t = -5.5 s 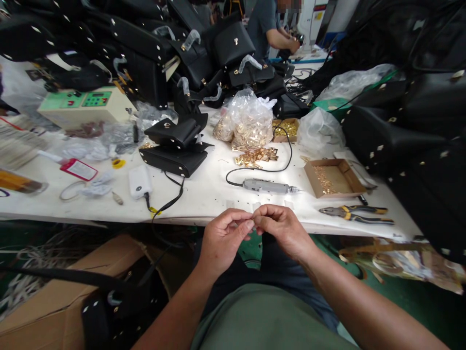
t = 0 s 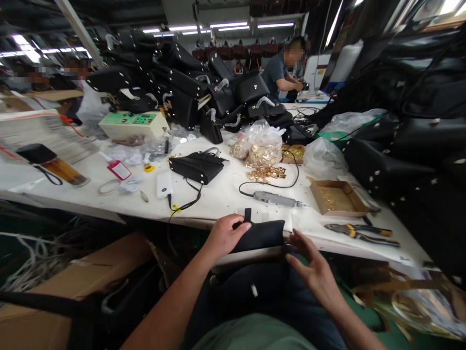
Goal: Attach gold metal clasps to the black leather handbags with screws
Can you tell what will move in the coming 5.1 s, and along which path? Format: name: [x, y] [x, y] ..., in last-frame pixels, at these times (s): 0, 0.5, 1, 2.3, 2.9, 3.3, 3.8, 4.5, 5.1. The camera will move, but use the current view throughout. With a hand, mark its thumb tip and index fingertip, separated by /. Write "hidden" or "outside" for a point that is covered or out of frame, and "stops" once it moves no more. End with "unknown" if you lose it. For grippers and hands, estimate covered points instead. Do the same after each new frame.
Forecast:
black leather handbag: [251, 267] [248, 269] [253, 260] [261, 229] [252, 232] [255, 247] [254, 266] [249, 262] [245, 256]
gold metal clasp: hidden hidden hidden hidden [275, 169] [257, 202] [259, 219] [258, 224] [249, 222]
left hand: [249, 224]/[245, 231] [253, 230]/[256, 234] [251, 223]/[254, 230] [252, 211]/[243, 221] [243, 207]/[241, 217] [247, 217]/[248, 222] [249, 232]/[252, 231] [251, 228]/[253, 225] [243, 229]/[245, 227]
right hand: [288, 255]/[291, 231] [255, 227]/[248, 216] [283, 209]/[282, 221] [277, 168]/[276, 169] [277, 169]/[276, 172] [261, 201]/[261, 203] [264, 221]/[264, 211] [262, 225]/[262, 213] [252, 223]/[252, 220]

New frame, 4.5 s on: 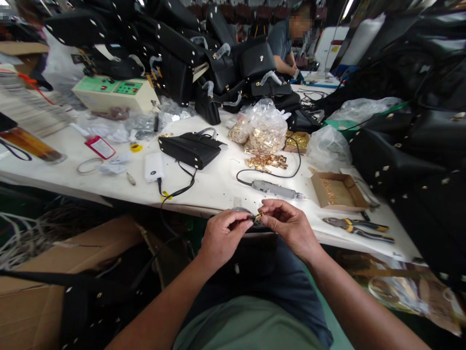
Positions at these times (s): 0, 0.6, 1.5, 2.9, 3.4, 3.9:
black leather handbag: [246, 258] [242, 251] [241, 248] [239, 248] [240, 249] [243, 249]
gold metal clasp: [258, 218] [248, 215] [243, 221] [242, 212] stops
left hand: [250, 222]/[252, 218] [241, 222]/[242, 220] [239, 225]/[241, 226] [239, 217]/[241, 215] [240, 216]/[243, 214] [241, 214]/[242, 206]
right hand: [262, 220]/[262, 206] [251, 216]/[251, 213] [250, 224]/[242, 222] [246, 217]/[240, 211] [247, 214]/[243, 209] [248, 211]/[244, 207]

